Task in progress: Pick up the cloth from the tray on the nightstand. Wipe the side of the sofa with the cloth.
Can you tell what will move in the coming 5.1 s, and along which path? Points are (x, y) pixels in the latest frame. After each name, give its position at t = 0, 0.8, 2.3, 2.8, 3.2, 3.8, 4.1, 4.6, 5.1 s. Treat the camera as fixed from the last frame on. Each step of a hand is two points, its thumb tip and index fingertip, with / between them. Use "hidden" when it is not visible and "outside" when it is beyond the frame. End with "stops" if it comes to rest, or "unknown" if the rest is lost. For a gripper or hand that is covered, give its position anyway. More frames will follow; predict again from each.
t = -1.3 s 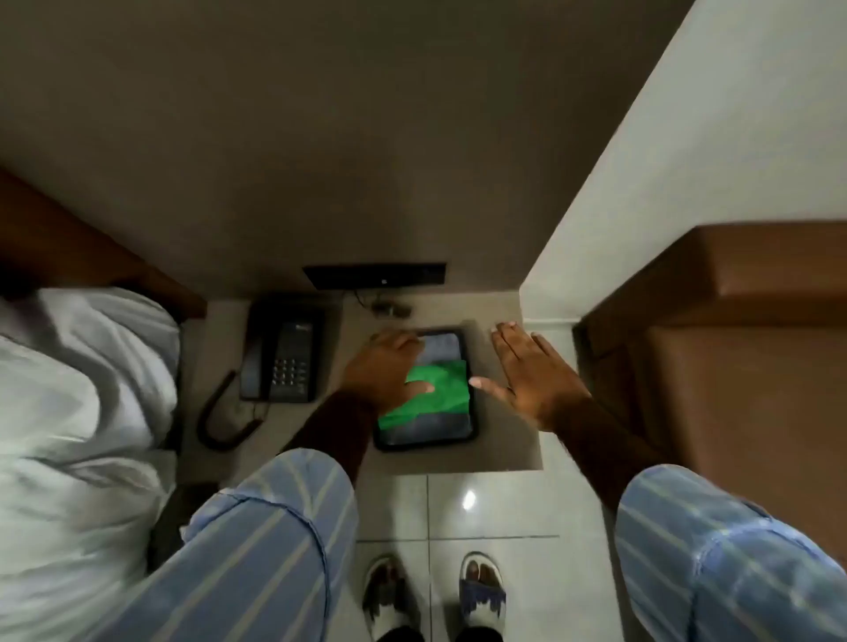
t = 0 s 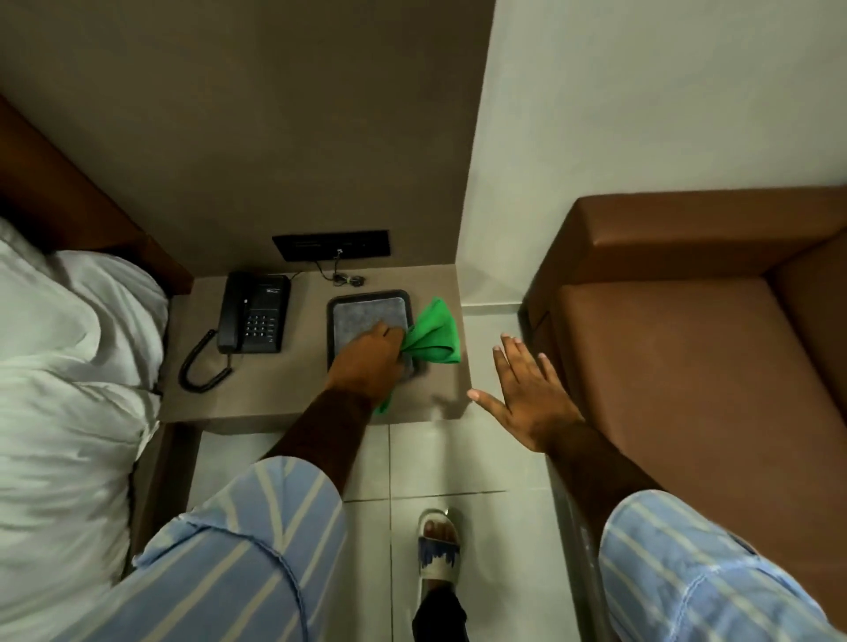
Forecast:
green cloth: (421, 343) (541, 580) (583, 592) (595, 625) (597, 618) outside (591, 635) (584, 597) (588, 620)
left hand: (405, 354)/(401, 339) (541, 594)/(532, 590) (592, 609)/(589, 605) outside outside/(611, 636) outside outside (591, 617)/(588, 613) (596, 641)/(597, 636)
right hand: (478, 388)/(497, 343) (634, 609)/(650, 544) (639, 592)/(658, 548) stops

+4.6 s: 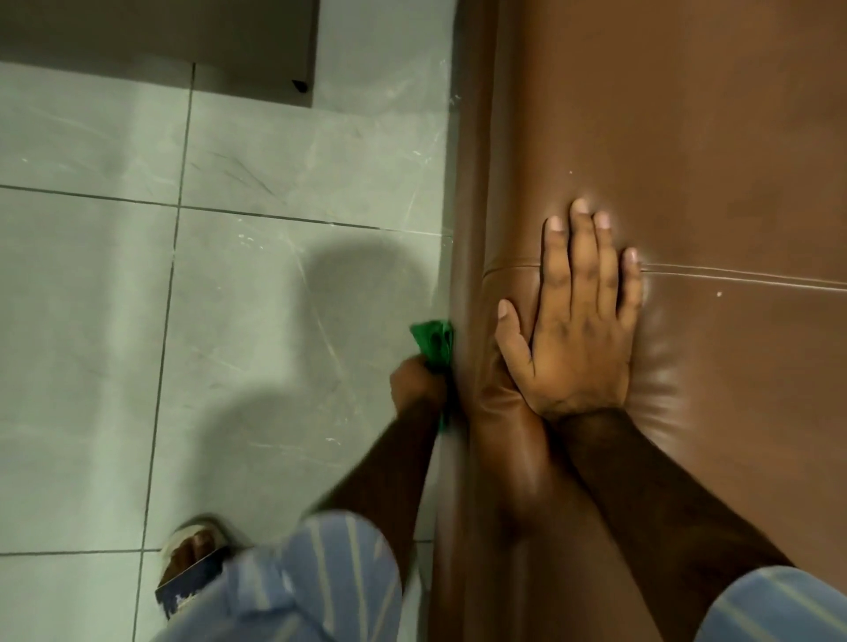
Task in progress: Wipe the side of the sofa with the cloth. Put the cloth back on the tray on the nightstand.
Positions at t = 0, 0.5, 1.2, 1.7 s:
green cloth: (435, 349) (430, 375) (380, 374) outside
left hand: (438, 373)/(437, 370) (434, 399)/(438, 396) (344, 410)/(355, 394) outside
right hand: (511, 296)/(570, 216) (512, 296)/(569, 219) (482, 283)/(565, 220) unknown

